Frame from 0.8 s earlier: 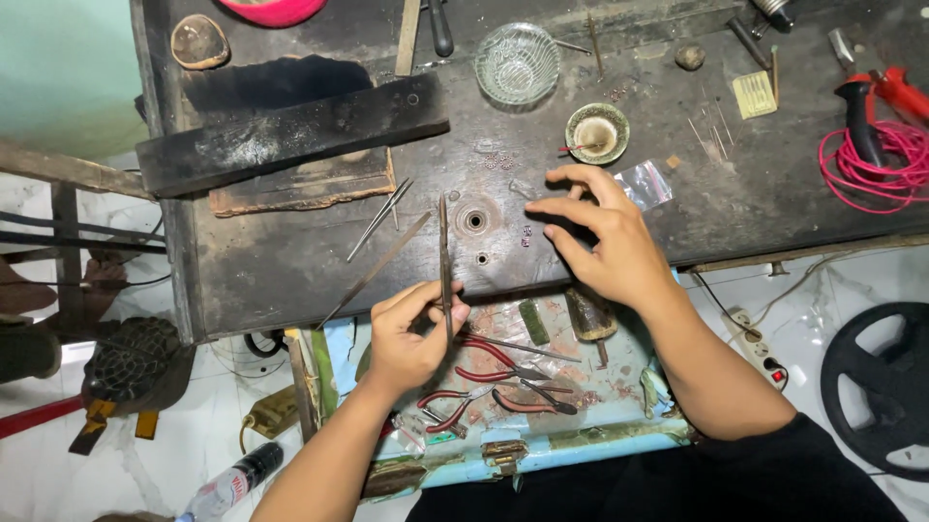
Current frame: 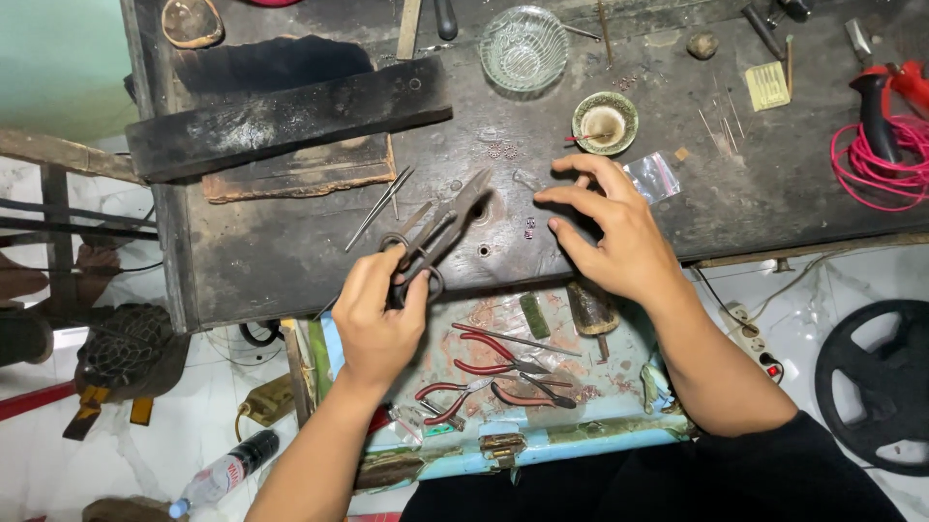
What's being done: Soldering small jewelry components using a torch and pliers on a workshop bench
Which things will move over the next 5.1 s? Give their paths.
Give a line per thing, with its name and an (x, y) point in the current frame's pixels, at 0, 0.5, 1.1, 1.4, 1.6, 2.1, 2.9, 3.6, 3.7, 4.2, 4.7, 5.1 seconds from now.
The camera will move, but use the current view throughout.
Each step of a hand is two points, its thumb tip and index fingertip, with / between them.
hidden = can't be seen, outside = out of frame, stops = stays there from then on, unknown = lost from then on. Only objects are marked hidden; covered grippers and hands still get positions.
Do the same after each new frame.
left hand: (419, 267)/(406, 248) (417, 266)/(405, 247) (422, 265)/(416, 253) (425, 272)/(417, 255) (426, 272)/(417, 257) (423, 274)/(414, 257) (424, 274)/(415, 264) (425, 272)/(422, 262) stops
right hand: (552, 222)/(539, 200) (545, 236)/(533, 212) (636, 155)/(646, 139) (773, 141)/(787, 116) (826, 149)/(845, 123) outside (890, 21)/(918, 3) (878, 17)/outside (879, 12)/outside (891, 5)/outside (879, 21)/(904, 6) (906, 3)/outside

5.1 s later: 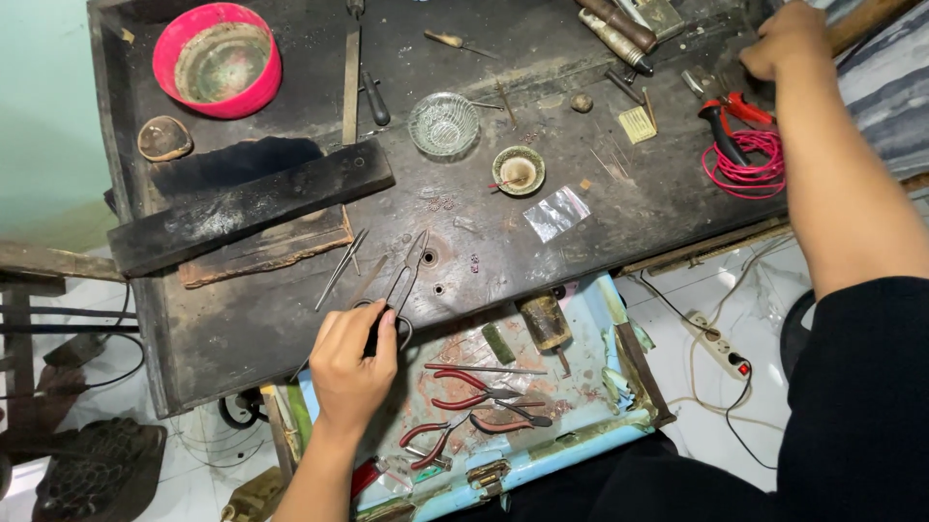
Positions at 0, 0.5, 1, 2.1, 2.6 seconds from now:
left hand: (388, 314)/(385, 308) (389, 316)/(387, 308) (401, 330)/(401, 320) (414, 327)/(414, 323) (407, 332)/(410, 325)
right hand: (734, 54)/(757, 41) (731, 68)/(751, 50) (641, 114)/(627, 108) (480, 287)/(478, 274) (475, 289)/(476, 284)

